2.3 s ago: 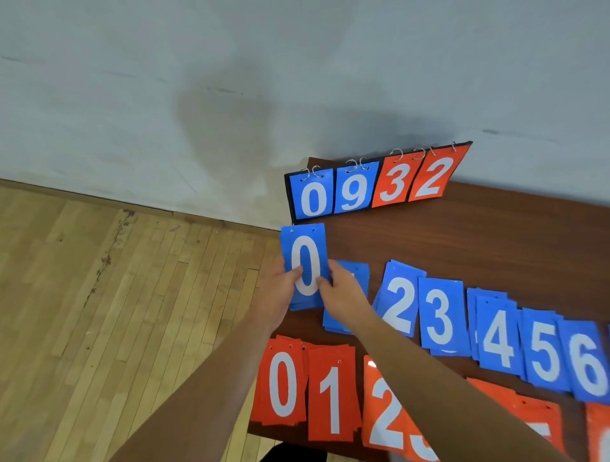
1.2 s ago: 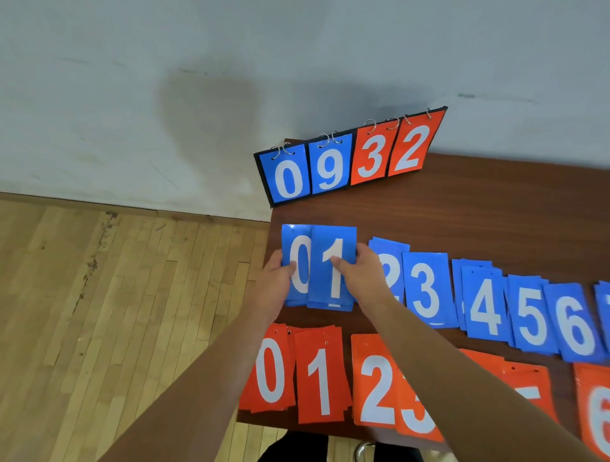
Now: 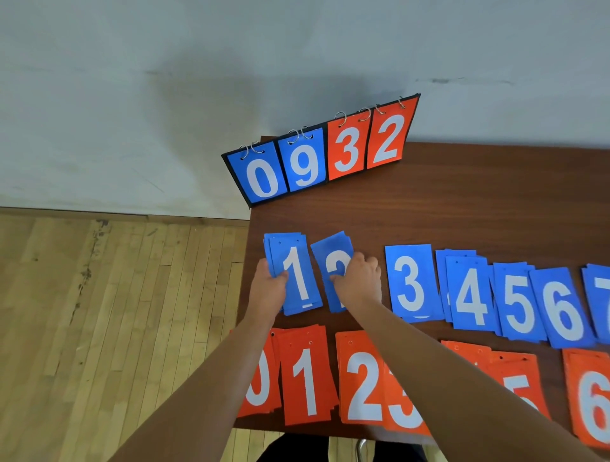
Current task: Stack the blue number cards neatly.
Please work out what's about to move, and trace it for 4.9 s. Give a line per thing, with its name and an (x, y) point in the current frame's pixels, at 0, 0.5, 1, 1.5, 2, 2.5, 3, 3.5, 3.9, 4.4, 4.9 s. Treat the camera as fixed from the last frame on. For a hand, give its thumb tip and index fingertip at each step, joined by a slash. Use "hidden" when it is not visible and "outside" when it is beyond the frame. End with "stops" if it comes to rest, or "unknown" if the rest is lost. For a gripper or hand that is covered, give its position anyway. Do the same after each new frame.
blue number 2 cards: (335, 269) (340, 269) (331, 278) (328, 280) hidden hidden hidden hidden hidden hidden hidden
blue number 3 cards: (413, 283) (413, 283) (392, 273) (374, 270) (384, 281) (383, 277) (371, 279) (384, 274) hidden hidden hidden
blue number 4 cards: (469, 292) (469, 292) (469, 292) (469, 292) (469, 292) (440, 281) (414, 282) (429, 272) (452, 279) (439, 281) (418, 285)
blue number 5 cards: (518, 302) (518, 302) (518, 302) (518, 302) (518, 302) (518, 302) (518, 302) (518, 302) (518, 302) (478, 287) (481, 287)
left hand: (286, 268)/(277, 261) (334, 254)/(332, 251) (319, 265)/(312, 260) (316, 268)/(310, 262) (386, 272)/(376, 259) (377, 267)/(365, 256) (365, 269)/(354, 261) (389, 265)/(382, 251) (445, 274)/(442, 260) (432, 276)/(424, 267) (413, 277)/(402, 269)
right hand: (334, 270)/(356, 255) (348, 262)/(362, 247) (372, 287)/(389, 267) (386, 263)/(387, 256) (405, 274)/(414, 263) (427, 299)/(438, 280) (416, 294)/(447, 276) (444, 276)/(446, 267) (496, 286)/(500, 275) (476, 312)/(488, 293) (499, 283)/(498, 274)

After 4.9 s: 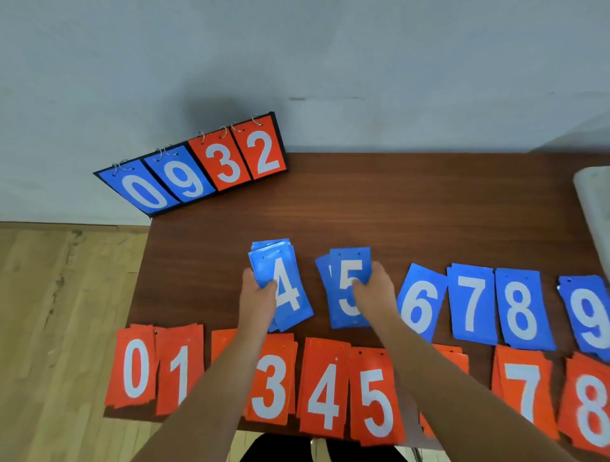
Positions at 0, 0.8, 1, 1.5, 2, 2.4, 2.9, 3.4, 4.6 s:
blue number 5 cards: (348, 287) (326, 272) (325, 274) (358, 275) hidden hidden hidden hidden hidden
blue number 6 cards: (419, 304) (419, 298) (417, 298) (408, 278) (430, 283) (401, 277) (388, 279) (442, 279) hidden
blue number 7 cards: (473, 304) (473, 304) (473, 304) (473, 304) (469, 295) (439, 291) (451, 282) (468, 291) hidden
blue number 8 cards: (522, 309) (522, 309) (522, 309) (522, 309) (522, 309) (522, 309) (522, 309) (522, 309) (488, 290)
left hand: (273, 278)/(266, 271) (316, 262)/(317, 249) (316, 263)/(316, 251) (353, 267)/(351, 255) (430, 272)/(424, 256) (401, 264)/(391, 253) (386, 266)/(379, 256) (467, 272)/(460, 261) (498, 281)/(495, 267)
right hand: (357, 282)/(360, 274) (398, 292)/(440, 306) (394, 301)/(443, 307) (418, 272)/(426, 268) (483, 292)/(488, 285) (443, 310)/(464, 289) (479, 280)/(483, 272) (487, 282)/(493, 282) (521, 279)/(530, 270)

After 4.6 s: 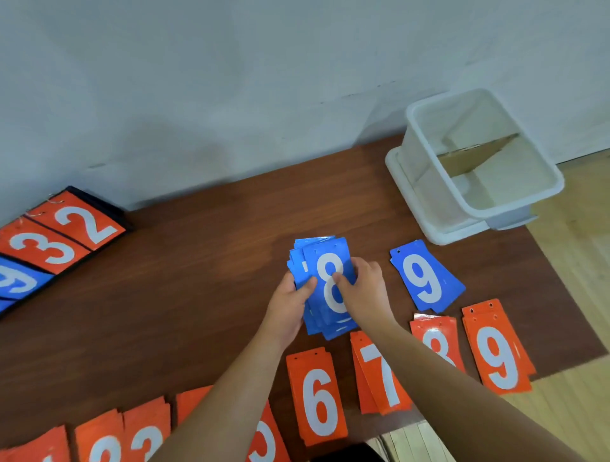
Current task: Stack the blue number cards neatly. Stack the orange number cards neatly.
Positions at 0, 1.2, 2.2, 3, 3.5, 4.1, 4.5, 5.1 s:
blue number 9 cards: (425, 277) (359, 259) (284, 276) (288, 264) (293, 274) (298, 271) stops
left hand: (316, 279)/(316, 266) (311, 274)/(306, 261) (282, 283)/(280, 271) (273, 265)/(269, 259) (280, 276)/(272, 268) (110, 354)/(112, 347) outside outside
right hand: (336, 270)/(349, 258) (372, 252)/(373, 254) (317, 278)/(307, 266) (299, 267)/(298, 258) (298, 279)/(313, 268) (194, 325)/(213, 301) outside/(55, 426) outside/(2, 439)

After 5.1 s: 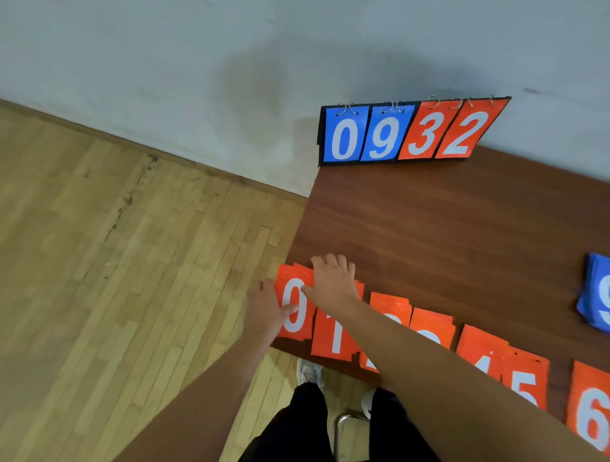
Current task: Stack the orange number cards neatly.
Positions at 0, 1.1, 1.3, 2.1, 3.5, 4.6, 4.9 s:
orange number 0 cards: (295, 303) (286, 287) (284, 289) hidden hidden hidden hidden
orange number 1 cards: (336, 326) (332, 321) (329, 319) (336, 307) hidden hidden hidden
orange number 2 cards: (386, 322) (386, 322) (386, 322) (381, 330) (374, 311) (353, 301) hidden
orange number 3 cards: (431, 332) (431, 332) (431, 332) (431, 332) (431, 332) (406, 318) (402, 319)
left hand: (297, 302)/(273, 283) (284, 276)/(274, 266) (282, 278)/(271, 269) (336, 297)/(329, 285) (374, 295)/(374, 286) (359, 286)/(347, 274) (415, 305)/(405, 292)
right hand: (302, 285)/(314, 262) (325, 307)/(359, 290) (326, 303)/(349, 290) (374, 308)/(384, 298) (387, 304)/(401, 303) (418, 308)/(421, 302) (417, 314)/(428, 310)

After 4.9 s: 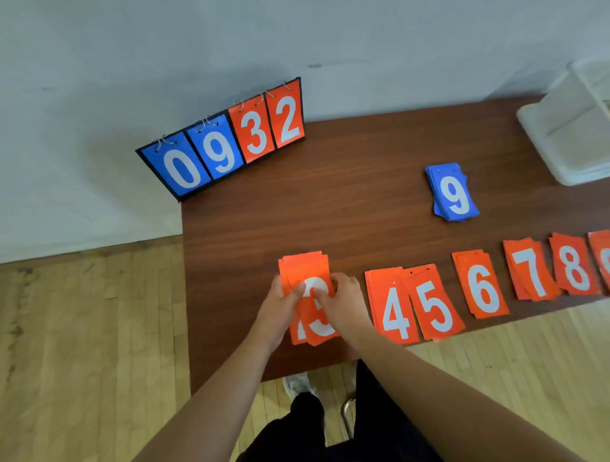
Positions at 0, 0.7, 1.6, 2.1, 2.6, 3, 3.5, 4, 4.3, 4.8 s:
orange number 4 cards: (392, 306) (363, 297) (368, 288) (371, 286) (358, 284) hidden hidden hidden hidden hidden
orange number 5 cards: (434, 303) (434, 303) (434, 303) (426, 299) (416, 284) (409, 283) (437, 267) (422, 268) (411, 264) (404, 270)
orange number 6 cards: (480, 284) (480, 284) (480, 284) (480, 284) (480, 284) (480, 284) (477, 283) (463, 277) (463, 270) (453, 272)
left hand: (307, 282)/(299, 275) (297, 285)/(289, 278) (344, 268)/(337, 260) (370, 268)/(358, 258) (361, 268)/(348, 258) (411, 269)/(406, 253) (436, 252)/(423, 240) (421, 255)/(405, 248) (411, 251)/(390, 247) (402, 257)/(383, 253)
right hand: (317, 287)/(328, 278) (343, 315)/(360, 295) (372, 268)/(375, 266) (413, 299)/(446, 280) (425, 270)/(418, 266) (421, 261)/(420, 259) (470, 284)/(502, 272) (482, 271)/(485, 256) (474, 262)/(480, 248) (464, 270)/(468, 259)

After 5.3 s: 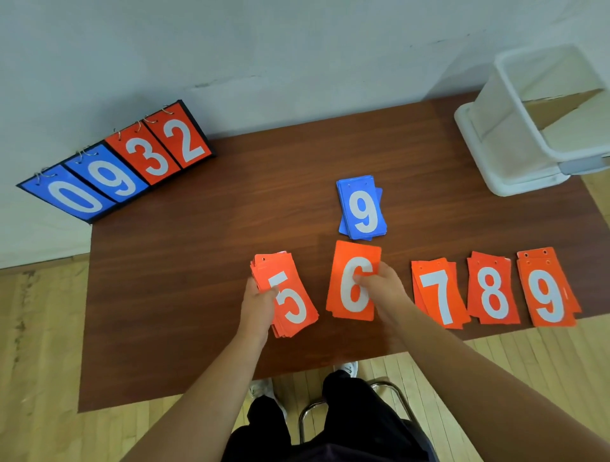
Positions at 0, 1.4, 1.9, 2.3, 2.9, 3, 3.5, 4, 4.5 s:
orange number 7 cards: (439, 293) (420, 275) (425, 266) (424, 264) (430, 246) (446, 233) hidden hidden hidden
orange number 8 cards: (492, 290) (492, 290) (492, 290) (487, 283) (471, 253) (472, 253) (480, 261) (436, 261) hidden
orange number 9 cards: (547, 289) (547, 289) (547, 289) (547, 289) (547, 289) (547, 289) (539, 283) (490, 260) (371, 253)
left hand: (277, 281)/(266, 274) (359, 259)/(342, 248) (428, 251)/(417, 234) (425, 249)/(410, 234) (442, 235)/(431, 223) (469, 235)/(456, 223) (481, 247)/(471, 234) (437, 247)/(421, 235) (363, 232)/(346, 218)
right hand: (355, 275)/(361, 266) (433, 266)/(436, 260) (440, 249)/(447, 249) (473, 281)/(514, 281) (481, 239)/(480, 241) (484, 238)/(488, 241) (533, 283)/(574, 282) (504, 257)/(503, 259) (380, 245)/(383, 239)

